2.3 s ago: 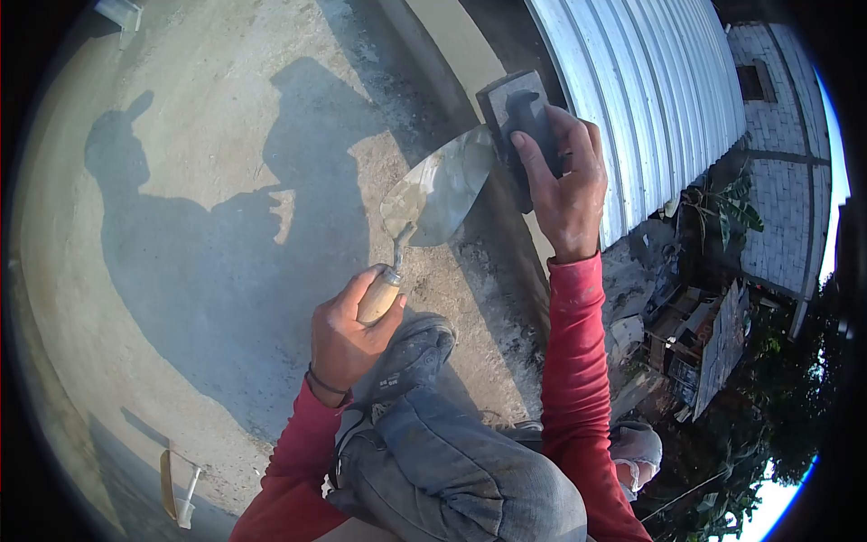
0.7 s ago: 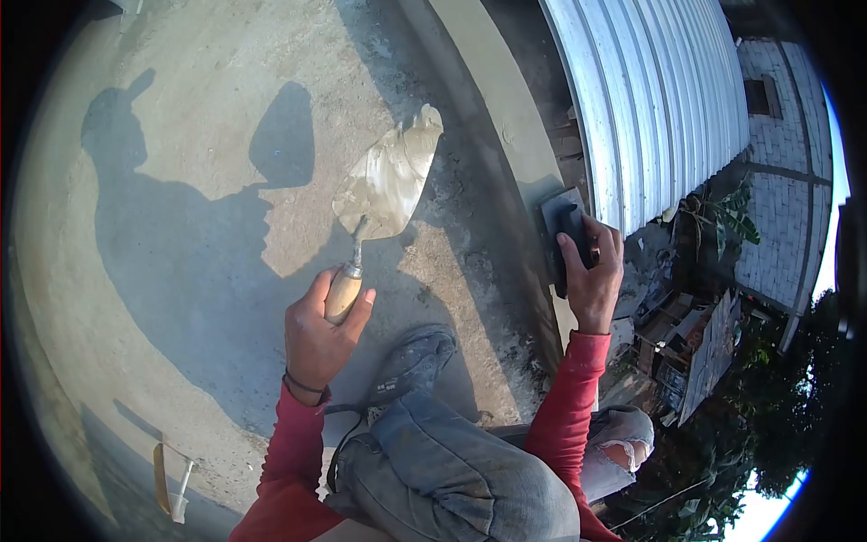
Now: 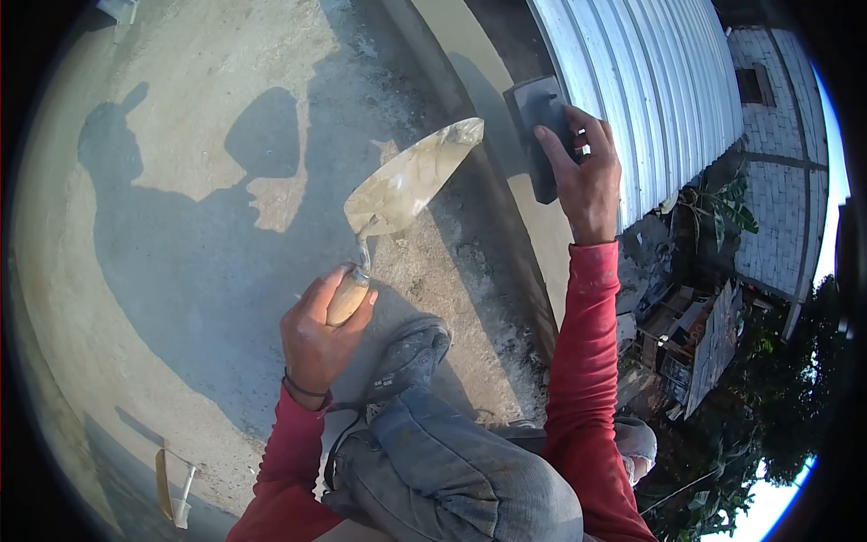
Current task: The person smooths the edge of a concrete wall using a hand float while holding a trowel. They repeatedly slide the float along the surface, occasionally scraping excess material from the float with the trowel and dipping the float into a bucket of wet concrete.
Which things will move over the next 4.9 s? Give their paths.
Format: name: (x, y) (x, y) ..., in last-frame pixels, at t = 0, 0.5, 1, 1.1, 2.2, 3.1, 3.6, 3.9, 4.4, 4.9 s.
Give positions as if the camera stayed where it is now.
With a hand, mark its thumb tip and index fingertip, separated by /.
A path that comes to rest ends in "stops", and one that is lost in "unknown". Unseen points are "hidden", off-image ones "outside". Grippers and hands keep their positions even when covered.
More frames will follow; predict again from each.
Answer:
pointed trowel with wooden handle: (387, 206) (354, 195) (350, 189) (349, 193) (411, 217) (360, 198) (361, 199) (356, 200) (360, 199) (368, 202)
dark rectangular hand float: (543, 130) (531, 108) (487, 79) (532, 189) (526, 138) (527, 112) (526, 86) (521, 135) (493, 85) (522, 146)
left hand: (365, 294)/(344, 266) (344, 285)/(323, 258) (344, 283)/(323, 256) (342, 281)/(322, 255) (390, 299)/(377, 274) (350, 288)/(334, 262) (350, 291)/(334, 265) (348, 289)/(332, 264) (351, 289)/(333, 264) (356, 290)/(342, 266)
right hand: (540, 132)/(566, 110) (525, 103)/(553, 92) (484, 88)/(506, 63) (522, 190)/(541, 160) (511, 162)/(554, 131) (522, 110)/(550, 98) (520, 84)/(550, 72) (514, 134)/(543, 119) (492, 89)/(519, 71) (518, 143)/(547, 130)

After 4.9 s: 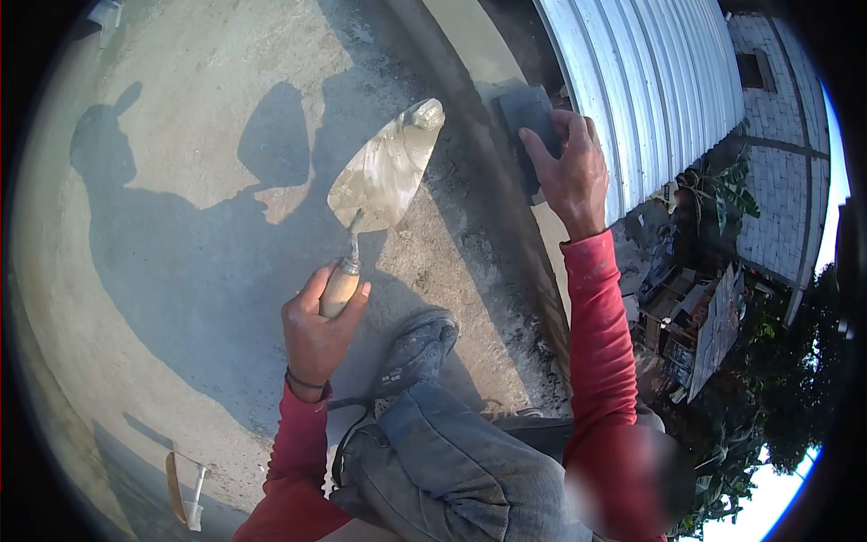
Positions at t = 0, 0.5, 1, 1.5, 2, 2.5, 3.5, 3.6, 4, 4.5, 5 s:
pointed trowel with wooden handle: (370, 195) (368, 195) (358, 196) (364, 196) (367, 195) (414, 217) (329, 185) (337, 185) (340, 214) (330, 191) (404, 240)
dark rectangular hand float: (530, 133) (505, 86) (571, 104) (526, 111) (509, 78) (490, 126) (514, 145) (496, 79) (512, 281) (488, 218) (631, 119)
left hand: (361, 288)/(345, 263) (360, 291)/(341, 264) (353, 289)/(333, 261) (356, 289)/(337, 261) (359, 289)/(340, 263) (391, 318)/(387, 293) (331, 301)/(329, 276) (336, 300)/(335, 277) (334, 313)/(332, 290) (337, 351)/(340, 318) (387, 361)/(386, 327)
right hand: (526, 130)/(555, 116) (500, 84)/(536, 70) (561, 100)/(591, 89) (522, 108)/(552, 93) (504, 83)/(536, 66) (500, 153)/(517, 102) (455, 154)/(461, 139) (441, 90)/(441, 75) (528, 288)/(523, 270) (490, 242)/(490, 185) (663, 165)/(634, 99)

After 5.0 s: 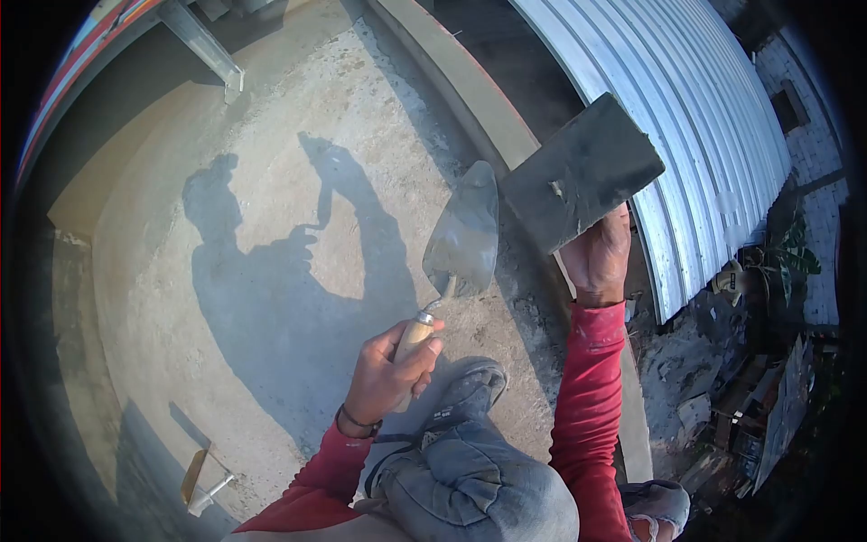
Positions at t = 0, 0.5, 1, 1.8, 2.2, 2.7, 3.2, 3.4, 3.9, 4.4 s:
pointed trowel with wooden handle: (455, 264) (464, 268) (406, 237) (425, 246) (416, 252) stops
dark rectangular hand float: (583, 173) (591, 250) (561, 237) (506, 141) (580, 267) (599, 291) (592, 292) (540, 179) (588, 264) (600, 307)
left hand: (434, 341)/(438, 326) (417, 336)/(438, 327) (379, 328)/(386, 306) (408, 316)/(410, 305) (401, 319)/(404, 307) (405, 325)/(407, 312) (405, 323)/(409, 308) (409, 331)/(412, 313) (406, 322)/(410, 307) (406, 325)/(411, 308)
right hand: (608, 196)/(586, 161) (610, 268)/(611, 219) (560, 245)/(581, 219) (517, 154)/(521, 133) (585, 284)/(584, 252) (602, 307)/(601, 276) (594, 300)/(590, 268) (549, 191)/(548, 164) (593, 279)/(592, 248) (603, 322)/(597, 290)

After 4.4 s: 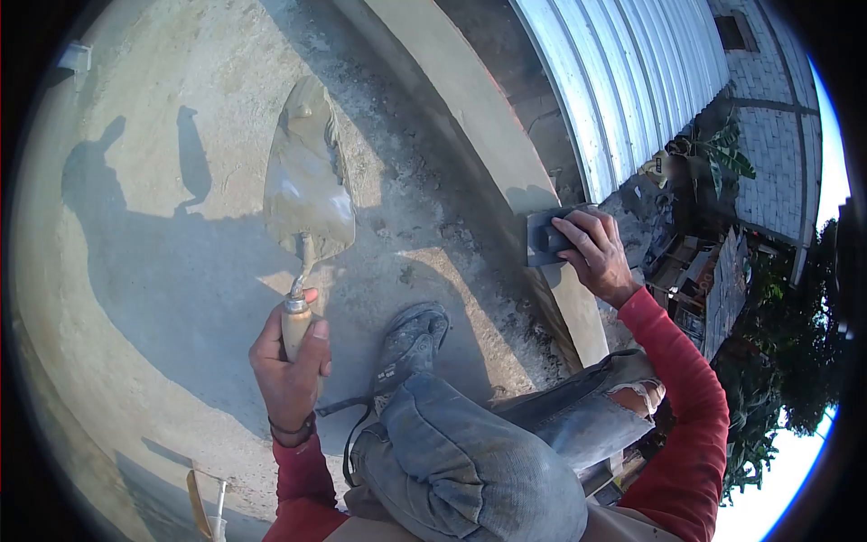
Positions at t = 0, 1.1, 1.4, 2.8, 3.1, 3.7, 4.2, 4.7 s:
pointed trowel with wooden handle: (308, 211) (305, 216) (308, 204) (360, 190) (431, 180) (409, 200) (428, 190) (426, 180)
dark rectangular hand float: (554, 236) (406, 6) (566, 272) (581, 306) (607, 355) (536, 263) (527, 243) (561, 251)
left hand: (313, 322)/(313, 293) (314, 330)/(309, 301) (318, 314)/(313, 286) (345, 301)/(340, 268) (396, 282)/(387, 248) (387, 320)/(381, 285) (400, 307)/(390, 266) (394, 294)/(385, 256)
right hand: (558, 251)/(551, 217) (434, 20)/outside (569, 291)/(565, 260) (579, 324)/(578, 300) (600, 374)/(621, 351) (516, 282)/(521, 272) (506, 267)/(505, 256) (550, 268)/(578, 242)

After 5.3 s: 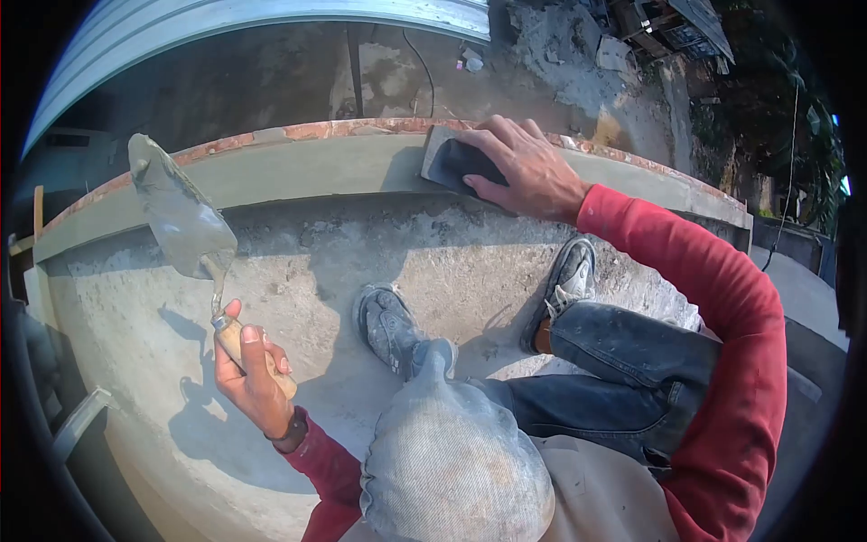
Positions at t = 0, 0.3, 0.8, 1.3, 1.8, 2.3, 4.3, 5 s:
pointed trowel with wooden handle: (201, 244) (205, 201) (224, 1) outside (686, 21) (719, 110) (737, 156) (764, 201)
dark rectangular hand float: (461, 163) (617, 189) (603, 178) (613, 177) (716, 306) (664, 387) (718, 369) (647, 414)
left hand: (243, 328)/(234, 305) (245, 304)/(234, 276) (192, 197)/(180, 154) (701, 72)/(607, 15) (691, 49)/(672, 52) (706, 113)/(688, 99) (746, 193)/(726, 161) (763, 233)/(752, 228)
right hand: (471, 179)/(465, 138) (616, 202)/(623, 169) (598, 196)/(614, 167) (607, 194)/(627, 171) (727, 309)/(718, 303) (681, 384)/(665, 382) (723, 379)/(721, 372) (652, 402)/(655, 404)

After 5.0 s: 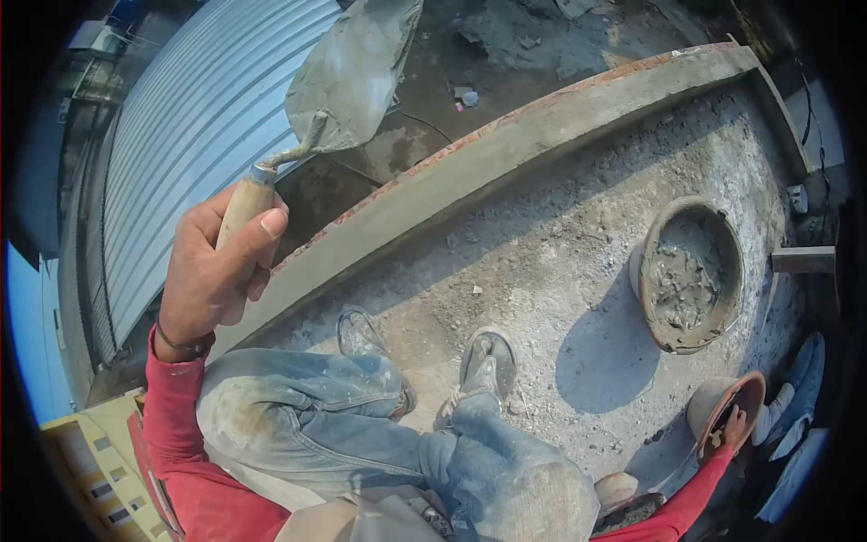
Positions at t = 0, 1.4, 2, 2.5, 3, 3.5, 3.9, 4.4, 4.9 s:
pointed trowel with wooden handle: (325, 111) (320, 157) (292, 114) (246, 114) (263, 105) (269, 121) (262, 126) (267, 119) (278, 126)
dark rectangular hand float: (726, 423) (714, 450) (489, 148) (423, 182) (397, 202) (399, 211) (514, 153) (550, 108) (515, 129)
left hand: (277, 213)/(278, 228) (298, 223)/(293, 212) (271, 181)/(270, 183) (213, 183)/(218, 195) (233, 167)/(239, 178) (244, 182)/(248, 192) (240, 181)/(245, 192) (242, 177)/(245, 189) (263, 172)/(270, 180)
right hand: (729, 404)/(739, 403) (694, 443)/(694, 452) (481, 158)/(500, 132) (434, 200)/(442, 169) (409, 222)/(412, 192) (409, 232)/(413, 202) (502, 160)/(520, 140) (531, 114)/(550, 102) (505, 135)/(520, 117)

